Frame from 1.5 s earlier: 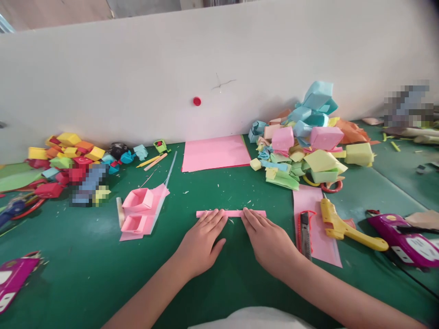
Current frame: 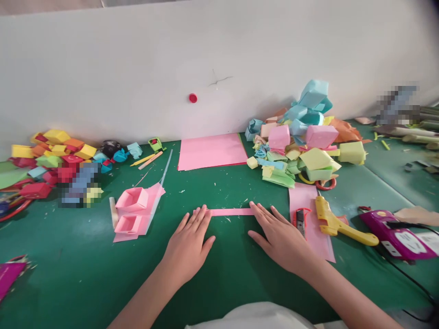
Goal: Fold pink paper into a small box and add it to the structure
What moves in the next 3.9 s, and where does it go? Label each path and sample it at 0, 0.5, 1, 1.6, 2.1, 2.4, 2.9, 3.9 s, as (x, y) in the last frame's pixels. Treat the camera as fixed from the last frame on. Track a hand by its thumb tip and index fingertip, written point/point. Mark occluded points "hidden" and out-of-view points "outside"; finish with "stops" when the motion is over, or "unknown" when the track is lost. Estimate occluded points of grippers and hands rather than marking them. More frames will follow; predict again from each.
folded pink paper strip: (230, 212) (231, 212) (230, 211) (229, 212) (228, 212) (225, 213) (233, 250) (235, 255)
left hand: (211, 234)/(213, 211) (209, 229)/(213, 213) (208, 227)/(214, 212) (214, 232)/(213, 210) (210, 230)/(212, 211) (211, 231)/(213, 213) (214, 219)/(216, 223) (220, 206)/(223, 205)
right hand: (252, 231)/(250, 203) (251, 231)/(249, 204) (251, 232)/(246, 208) (251, 232)/(245, 208) (251, 231)/(246, 209) (232, 232)/(228, 214) (220, 218)/(221, 217) (224, 209)/(226, 216)

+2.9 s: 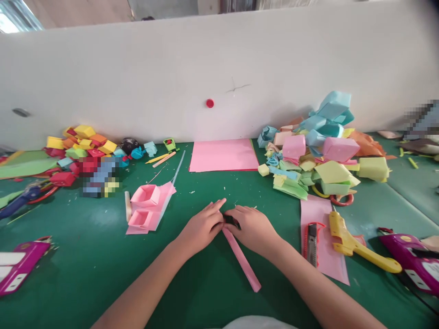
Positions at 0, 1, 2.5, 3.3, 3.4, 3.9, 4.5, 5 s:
folded pink paper strip: (239, 255) (241, 260) (228, 253) (231, 256) (231, 256) (234, 256) (225, 232) (224, 231)
left hand: (222, 222)/(224, 226) (230, 209)/(233, 209) (235, 210)/(236, 217) (233, 212)/(235, 212) (233, 211)/(235, 211) (232, 213)/(234, 214) (247, 209)/(246, 213) (247, 205)/(245, 212)
right hand: (228, 222)/(229, 220) (233, 213)/(234, 220) (245, 214)/(245, 221) (240, 219)/(240, 222) (239, 218)/(239, 222) (239, 214)/(238, 215) (249, 201)/(249, 208) (249, 202)/(250, 209)

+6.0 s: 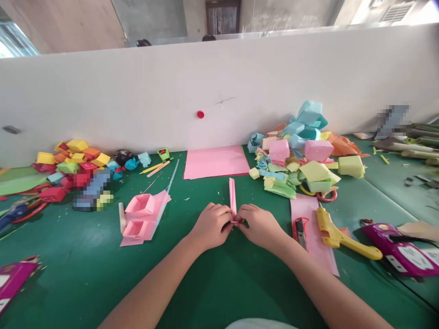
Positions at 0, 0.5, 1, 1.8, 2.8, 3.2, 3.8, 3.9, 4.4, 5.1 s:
folded pink paper strip: (233, 201) (232, 200) (230, 199) (229, 200) (229, 202) (232, 213) (230, 210) (230, 209) (228, 206) (225, 195)
left hand: (233, 222)/(234, 224) (234, 223)/(235, 225) (235, 219)/(236, 219) (233, 217)/(233, 221) (244, 196)/(246, 187) (248, 198)/(247, 180) (246, 196)/(244, 175) (246, 196)/(244, 173) (237, 191)/(241, 179) (222, 206)/(233, 207)
right hand: (237, 221)/(238, 224) (238, 224)/(239, 227) (238, 219)/(239, 224) (239, 220)/(239, 220) (243, 221)/(238, 225) (240, 219)/(239, 224) (242, 220)/(233, 218) stops

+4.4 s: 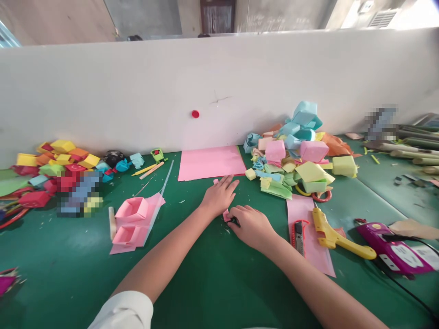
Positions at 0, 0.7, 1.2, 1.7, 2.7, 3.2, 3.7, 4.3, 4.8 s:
folded pink paper strip: (224, 208) (221, 198) (218, 196) (232, 212) (234, 225) (242, 219) (238, 227) (234, 242) (234, 243)
left hand: (233, 193)/(237, 181) (218, 209)/(229, 210) (227, 216)/(229, 214) (237, 211)/(230, 220) (242, 222)/(236, 223) (247, 230)/(241, 230) (239, 225)/(234, 225) (231, 211)/(231, 214) (233, 214)/(231, 220)
right hand: (233, 223)/(229, 221) (233, 220)/(229, 220) (232, 213)/(228, 216) (244, 206)/(239, 211) (245, 200)/(244, 203) (254, 193)/(254, 196) (247, 200)/(245, 202) (238, 211)/(236, 213) (241, 215)/(236, 217)

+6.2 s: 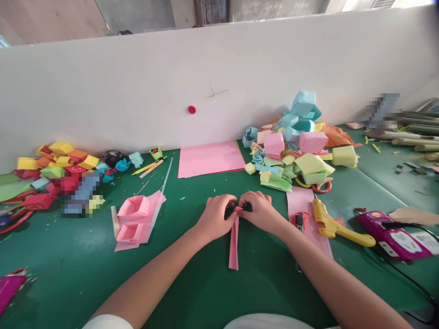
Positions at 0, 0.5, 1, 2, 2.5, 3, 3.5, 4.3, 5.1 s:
folded pink paper strip: (234, 239) (236, 206) (237, 207) (219, 224) (229, 212) (234, 204) (229, 198) (227, 207) (231, 207)
left hand: (237, 211)/(238, 205) (233, 205)/(237, 208) (235, 204)/(239, 208) (235, 201)/(233, 205) (231, 209)/(237, 202) (231, 204)/(236, 204) (232, 201)/(233, 204) (232, 207)/(229, 205) (234, 204)/(228, 206)
right hand: (240, 210)/(241, 210) (243, 205)/(241, 204) (244, 205)/(244, 208) (239, 203)/(236, 198) (242, 202)/(232, 187) (243, 207)/(230, 188) (241, 207)/(226, 193) (237, 212)/(222, 208) (234, 208)/(233, 213)

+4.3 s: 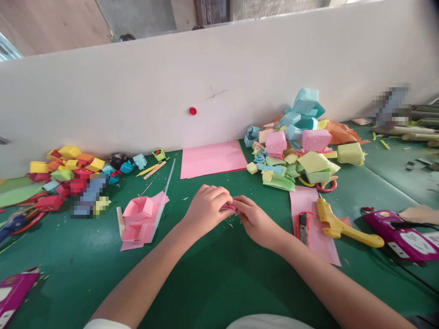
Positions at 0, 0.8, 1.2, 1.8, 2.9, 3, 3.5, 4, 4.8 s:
folded pink paper strip: (228, 207) (232, 207) (222, 226) (221, 224) (224, 229) (225, 222) (233, 210) (236, 212) (237, 213)
left hand: (233, 207)/(230, 205) (235, 204)/(230, 207) (237, 205)/(235, 205) (236, 206)/(235, 209) (238, 210)/(237, 208) (237, 208)/(236, 208) (236, 209)/(239, 211) (239, 214)/(239, 217) (240, 216)/(226, 229)
right hand: (239, 212)/(224, 208) (236, 208)/(235, 213) (238, 207)/(244, 218) (238, 209)/(244, 218) (240, 206)/(242, 216) (239, 208)/(242, 216) (240, 212)/(241, 218) (241, 217)/(240, 224) (246, 212)/(245, 220)

